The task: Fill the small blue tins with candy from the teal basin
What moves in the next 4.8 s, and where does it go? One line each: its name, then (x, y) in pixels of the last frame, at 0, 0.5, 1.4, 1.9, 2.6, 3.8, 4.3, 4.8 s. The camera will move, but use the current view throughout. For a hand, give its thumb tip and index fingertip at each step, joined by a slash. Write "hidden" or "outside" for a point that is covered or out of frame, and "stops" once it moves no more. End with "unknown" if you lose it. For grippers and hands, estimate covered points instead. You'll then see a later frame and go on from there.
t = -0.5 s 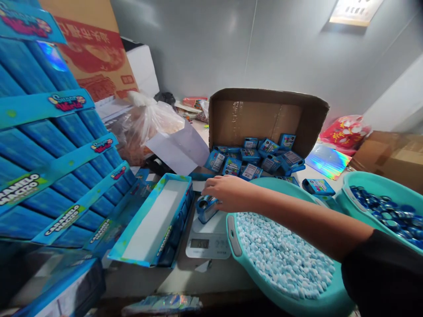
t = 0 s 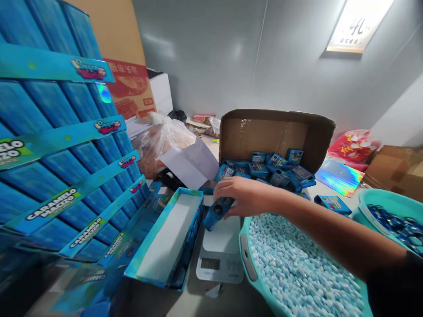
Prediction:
small blue candy tin: (219, 211) (195, 195) (182, 190) (186, 190) (191, 190) (184, 188) stops
small blue candy tin: hidden (134, 245) (140, 237) (142, 235) (141, 236) hidden hidden (279, 206)
right hand: (223, 216)/(214, 205) (198, 182)/(183, 190) (187, 191)/(176, 177) unknown

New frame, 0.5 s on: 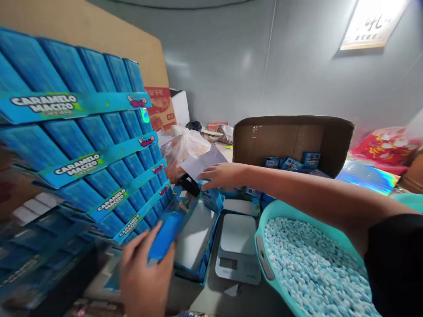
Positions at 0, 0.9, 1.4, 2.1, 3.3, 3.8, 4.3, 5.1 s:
small blue candy tin: (212, 197) (201, 192) (204, 192) (209, 193) (202, 190) stops
small blue candy tin: (165, 236) (168, 231) (170, 230) (170, 230) hidden hidden (293, 208) (288, 211)
right hand: (215, 184)/(203, 191) (206, 193)/(196, 180) unknown

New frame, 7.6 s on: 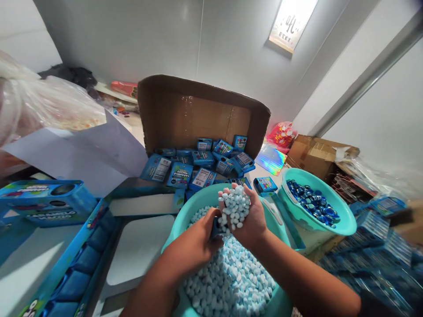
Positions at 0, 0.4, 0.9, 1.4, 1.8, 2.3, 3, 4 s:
handful of pale blue candies: (234, 207) (238, 202) (236, 206) (233, 212) (226, 216) hidden hidden hidden
right hand: (242, 186)/(234, 186) (244, 187)/(238, 186) (244, 186)/(238, 193) (242, 190)/(236, 200) (241, 191)/(232, 208) (240, 198)/(222, 206) (227, 216)/(220, 217) (218, 226)/(218, 224)

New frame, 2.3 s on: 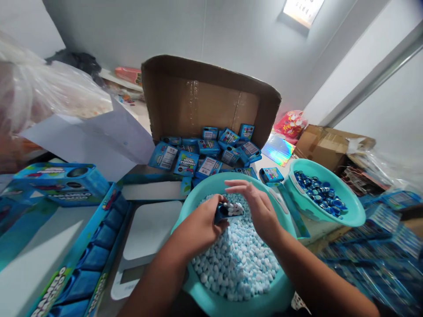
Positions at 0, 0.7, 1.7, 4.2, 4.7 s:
left hand: (227, 221)/(229, 204) (227, 222)/(232, 202) (227, 218)/(230, 199) (226, 217)/(234, 201) (228, 221)/(239, 209)
right hand: (248, 185)/(229, 193) (234, 203)/(227, 203) (225, 212)/(225, 209) (240, 183)/(236, 187) (245, 177)/(243, 182)

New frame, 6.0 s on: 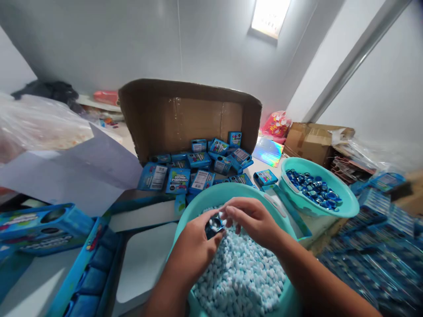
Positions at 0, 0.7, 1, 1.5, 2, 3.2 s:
small blue candy tin: (215, 226) (213, 226) (211, 227) (214, 226) (223, 227) (109, 247)
left hand: (224, 229)/(224, 210) (221, 228)/(215, 224) (225, 226)/(218, 214) (223, 222)/(217, 223) (225, 225)/(222, 224) (100, 240)/(70, 260)
right hand: (226, 210)/(221, 216) (226, 217)/(224, 227) (221, 222)/(215, 221) (232, 218)/(220, 220) (240, 225)/(236, 237) (240, 220)/(235, 192)

